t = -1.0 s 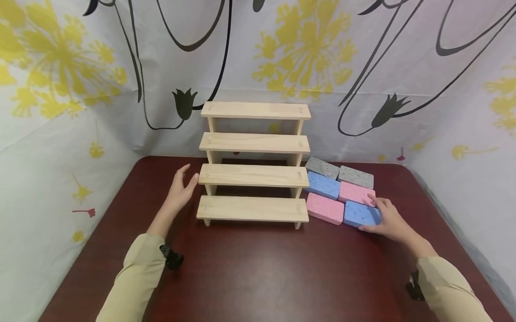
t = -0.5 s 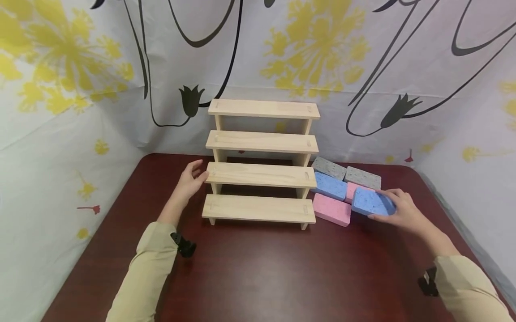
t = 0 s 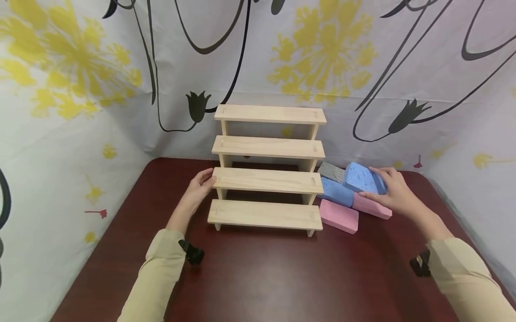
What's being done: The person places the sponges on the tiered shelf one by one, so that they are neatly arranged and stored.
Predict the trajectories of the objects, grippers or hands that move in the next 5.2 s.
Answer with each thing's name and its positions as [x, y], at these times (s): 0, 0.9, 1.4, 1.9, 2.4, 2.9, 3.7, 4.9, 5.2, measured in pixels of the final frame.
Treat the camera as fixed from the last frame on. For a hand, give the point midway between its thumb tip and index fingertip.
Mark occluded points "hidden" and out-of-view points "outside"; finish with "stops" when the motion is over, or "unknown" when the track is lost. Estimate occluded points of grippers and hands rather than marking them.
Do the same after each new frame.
blue sponge: [364, 181] [330, 130] [303, 114] [274, 109] [254, 106] [246, 110] stops
right hand: [371, 183] [338, 131] [309, 114] [278, 111] [258, 108] [250, 111] [250, 111] [252, 113] [254, 114]

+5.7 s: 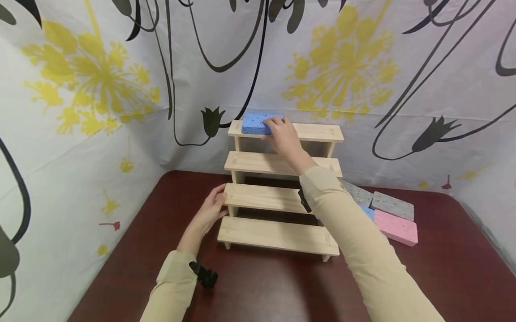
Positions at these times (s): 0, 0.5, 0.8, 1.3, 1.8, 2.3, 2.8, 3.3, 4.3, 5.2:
pink sponge: [353, 239] [353, 239] [353, 239] [353, 239] [353, 239] [359, 240] [363, 239] [369, 226] [359, 162] [333, 131]
right hand: [266, 128] [277, 135] [300, 144] [343, 159] [362, 196] [358, 235] [362, 237] [371, 223] [366, 163] [341, 131]

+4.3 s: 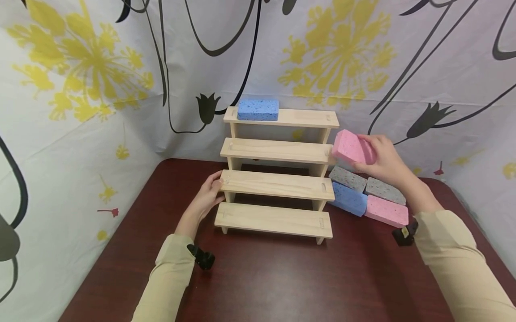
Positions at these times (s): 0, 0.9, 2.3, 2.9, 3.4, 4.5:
pink sponge: [353, 148] [328, 118] [302, 112] stops
right hand: [361, 150] [336, 118] [306, 112] [308, 114] [335, 122] [384, 207]

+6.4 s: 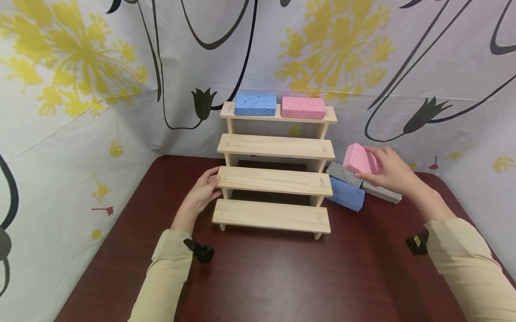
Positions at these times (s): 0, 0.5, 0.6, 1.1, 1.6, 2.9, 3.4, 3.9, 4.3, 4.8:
pink sponge: [362, 162] [353, 146] [347, 146] [315, 143] [290, 141] [250, 140] stops
right hand: [367, 164] [358, 146] [351, 145] [318, 145] [292, 141] [249, 141] [252, 142] [259, 144] [268, 145] [308, 151]

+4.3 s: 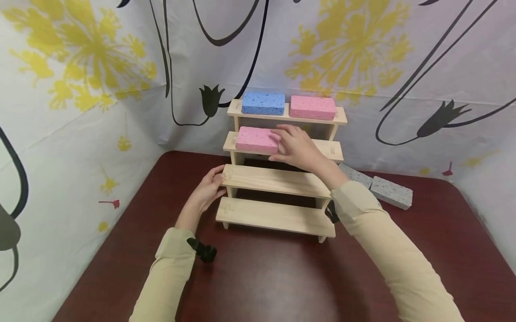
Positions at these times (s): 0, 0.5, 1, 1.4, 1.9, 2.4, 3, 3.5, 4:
blue sponge: [356, 197] [356, 197] [356, 197] [356, 197] [352, 197] [354, 206] [366, 206] [379, 192] [376, 168]
right hand: [275, 144] [316, 152] [359, 158] [361, 184] [358, 198] [361, 206] [371, 203] [387, 192] [386, 169]

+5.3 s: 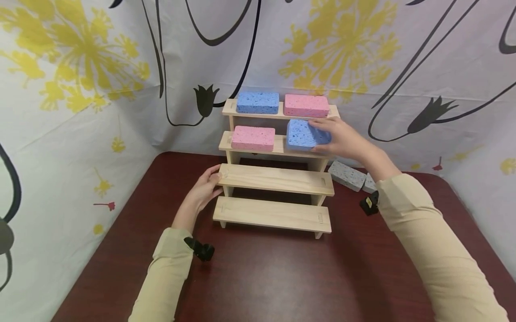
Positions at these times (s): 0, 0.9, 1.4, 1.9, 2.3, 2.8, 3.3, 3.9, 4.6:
gray sponge: [371, 184] [371, 184] [371, 184] [371, 184] [371, 184] [381, 184] [385, 195] [383, 211] [363, 205]
right hand: [317, 136] [306, 142] [308, 144] [349, 147] [375, 165] [379, 186] [385, 194] [382, 205] [354, 195]

